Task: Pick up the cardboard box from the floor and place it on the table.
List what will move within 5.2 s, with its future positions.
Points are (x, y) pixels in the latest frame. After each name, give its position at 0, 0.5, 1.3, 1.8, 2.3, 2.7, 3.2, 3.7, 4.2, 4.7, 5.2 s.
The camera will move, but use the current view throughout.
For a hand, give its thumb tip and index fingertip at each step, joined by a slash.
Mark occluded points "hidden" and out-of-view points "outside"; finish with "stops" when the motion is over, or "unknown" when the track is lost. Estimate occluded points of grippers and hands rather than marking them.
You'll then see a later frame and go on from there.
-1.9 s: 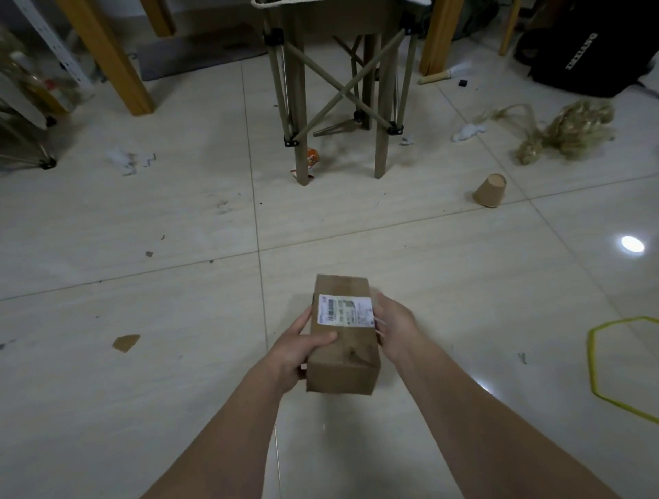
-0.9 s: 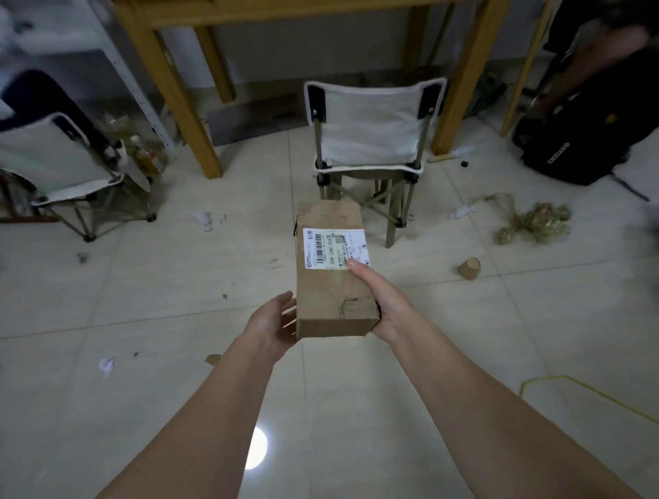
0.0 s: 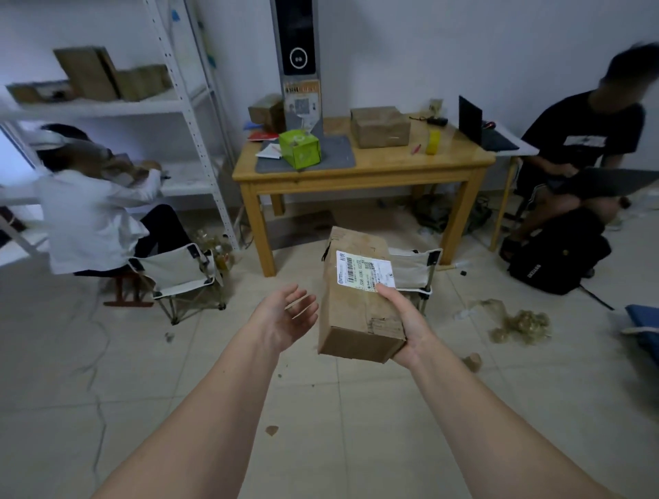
narrow cardboard box with shipping label: (360, 295) (321, 264) (339, 185) (313, 155) (296, 146) (306, 128) (320, 123) (320, 107) (327, 106) (342, 103) (347, 99)
left hand: (301, 287)/(309, 293) (270, 253)/(280, 263) (308, 182)/(314, 191) (272, 156)/(279, 161) (266, 152)/(270, 154) (277, 133)/(281, 135) (297, 127)/(299, 128) (305, 93)/(306, 103) (315, 89)/(317, 104) (330, 94)/(332, 108) (337, 83)/(340, 100)
right hand: (371, 288)/(359, 291) (329, 257)/(322, 261) (346, 177)/(339, 186) (317, 147)/(313, 154) (299, 137)/(298, 146) (310, 122)/(307, 129) (323, 116)/(320, 122) (323, 102)/(319, 108) (329, 100)/(327, 107) (345, 97)/(342, 105) (350, 93)/(347, 100)

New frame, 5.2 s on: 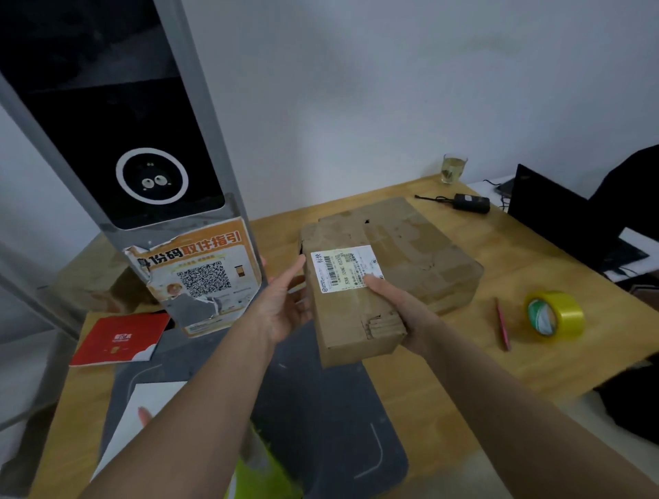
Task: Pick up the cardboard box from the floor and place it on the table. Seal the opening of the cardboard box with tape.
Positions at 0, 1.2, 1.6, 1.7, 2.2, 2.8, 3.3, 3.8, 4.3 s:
narrow cardboard box with shipping label: (350, 293) hidden (396, 306) (404, 319) (448, 365) (420, 371) (424, 351) (444, 374) (450, 371)

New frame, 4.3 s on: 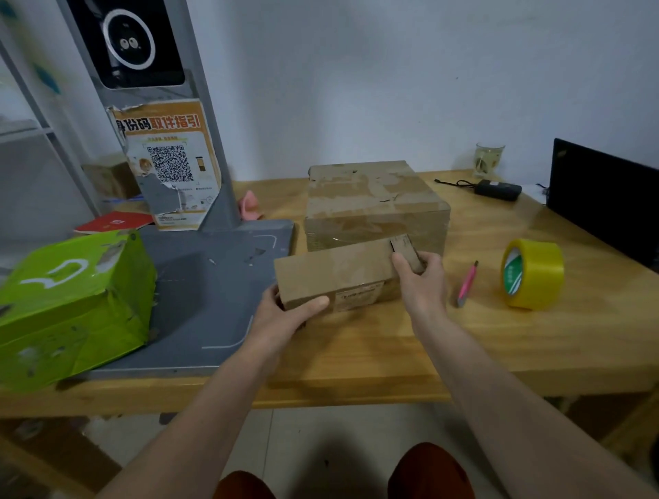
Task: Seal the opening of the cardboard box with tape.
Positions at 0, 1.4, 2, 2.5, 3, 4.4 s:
narrow cardboard box with shipping label: (348, 275) (367, 316) (370, 314) (368, 315) stops
left hand: (328, 295)/(286, 279) (356, 272)/(334, 268) (336, 253)/(325, 236) (325, 244)/(326, 235) (319, 253)/(324, 240) (308, 240)/(320, 239)
right hand: (398, 252)/(412, 253) (351, 264)/(357, 243) (352, 258)/(359, 242) (342, 250)/(350, 240) (339, 235)/(336, 237) (336, 235)/(334, 241)

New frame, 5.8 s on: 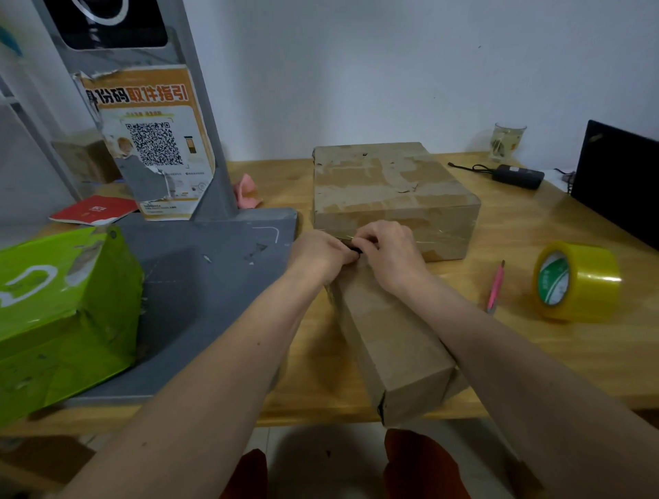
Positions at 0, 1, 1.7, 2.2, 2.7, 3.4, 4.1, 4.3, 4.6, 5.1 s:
narrow cardboard box with shipping label: (389, 334) (395, 337) (390, 337) (385, 338) (386, 339) (383, 336) (376, 336) (379, 338) stops
left hand: (357, 253)/(359, 258) (359, 245)/(371, 249) (330, 249)/(335, 244) (314, 277)/(326, 262) (302, 294)/(335, 253) (321, 305)/(332, 245) (351, 271)/(334, 243) (354, 259)/(338, 234) (441, 242)/(395, 180) (548, 312)/(483, 284)
right hand: (357, 237)/(353, 247) (377, 250)/(365, 229) (362, 242)/(358, 242) (357, 247)/(351, 251) (373, 245)/(358, 253) (356, 256)/(337, 250) (361, 256)/(341, 249) (375, 250)/(369, 231) (442, 235)/(445, 212) (560, 282)/(637, 271)

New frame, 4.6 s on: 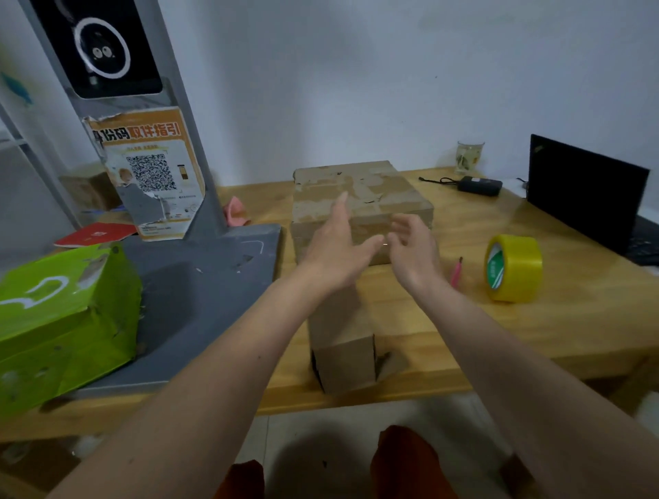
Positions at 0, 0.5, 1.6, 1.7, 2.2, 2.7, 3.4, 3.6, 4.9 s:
yellow packing tape roll: (513, 268) (513, 268) (505, 229) (493, 228) (481, 242) (496, 251) (512, 257) (515, 247) (496, 263)
left hand: (383, 234)/(346, 189) (476, 288)/(431, 273) (448, 282)/(435, 240) (456, 281)/(462, 240) (434, 280)/(447, 276) (465, 312)/(470, 308) (459, 326)/(459, 336) (458, 318)/(463, 331) (456, 318)/(466, 318)
right hand: (391, 232)/(394, 214) (495, 267)/(556, 254) (499, 244)/(498, 229) (489, 244)/(485, 229) (466, 239)/(449, 231) (478, 241)/(473, 241) (502, 234)/(495, 236) (485, 252)/(490, 237) (482, 261)/(483, 270)

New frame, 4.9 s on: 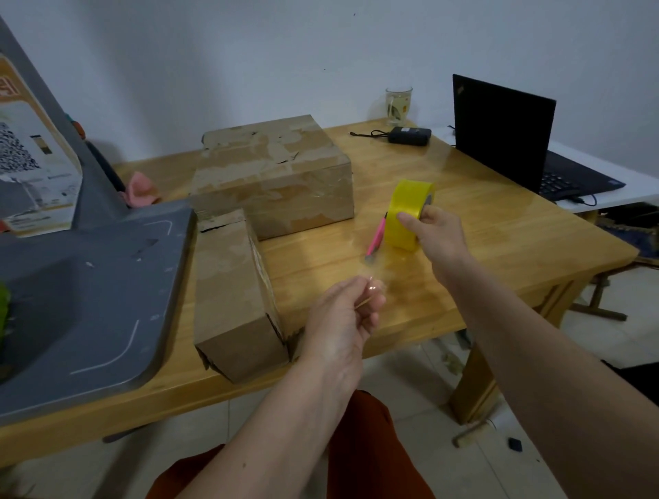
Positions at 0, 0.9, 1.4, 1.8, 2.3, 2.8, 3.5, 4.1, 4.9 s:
yellow packing tape roll: (409, 214) (420, 228) stops
pink utility knife: (376, 237) (376, 237) (365, 222) (356, 210) (425, 264) (412, 265) (391, 268) (380, 251) (378, 236)
left hand: (366, 279)/(375, 278) (378, 288)/(370, 289) (374, 292)/(367, 293) (369, 285)/(359, 281) (348, 272)/(357, 285) (333, 262)/(338, 278) (344, 267)/(346, 283) (343, 269)/(347, 286) (333, 280)/(343, 299)
right hand: (400, 213)/(403, 223) (400, 228)/(395, 214) (361, 228)/(358, 225) (375, 212)/(372, 182) (426, 271)/(416, 252) (418, 269)/(412, 268) (410, 275)/(396, 260) (395, 262)/(386, 240) (387, 247)/(369, 238)

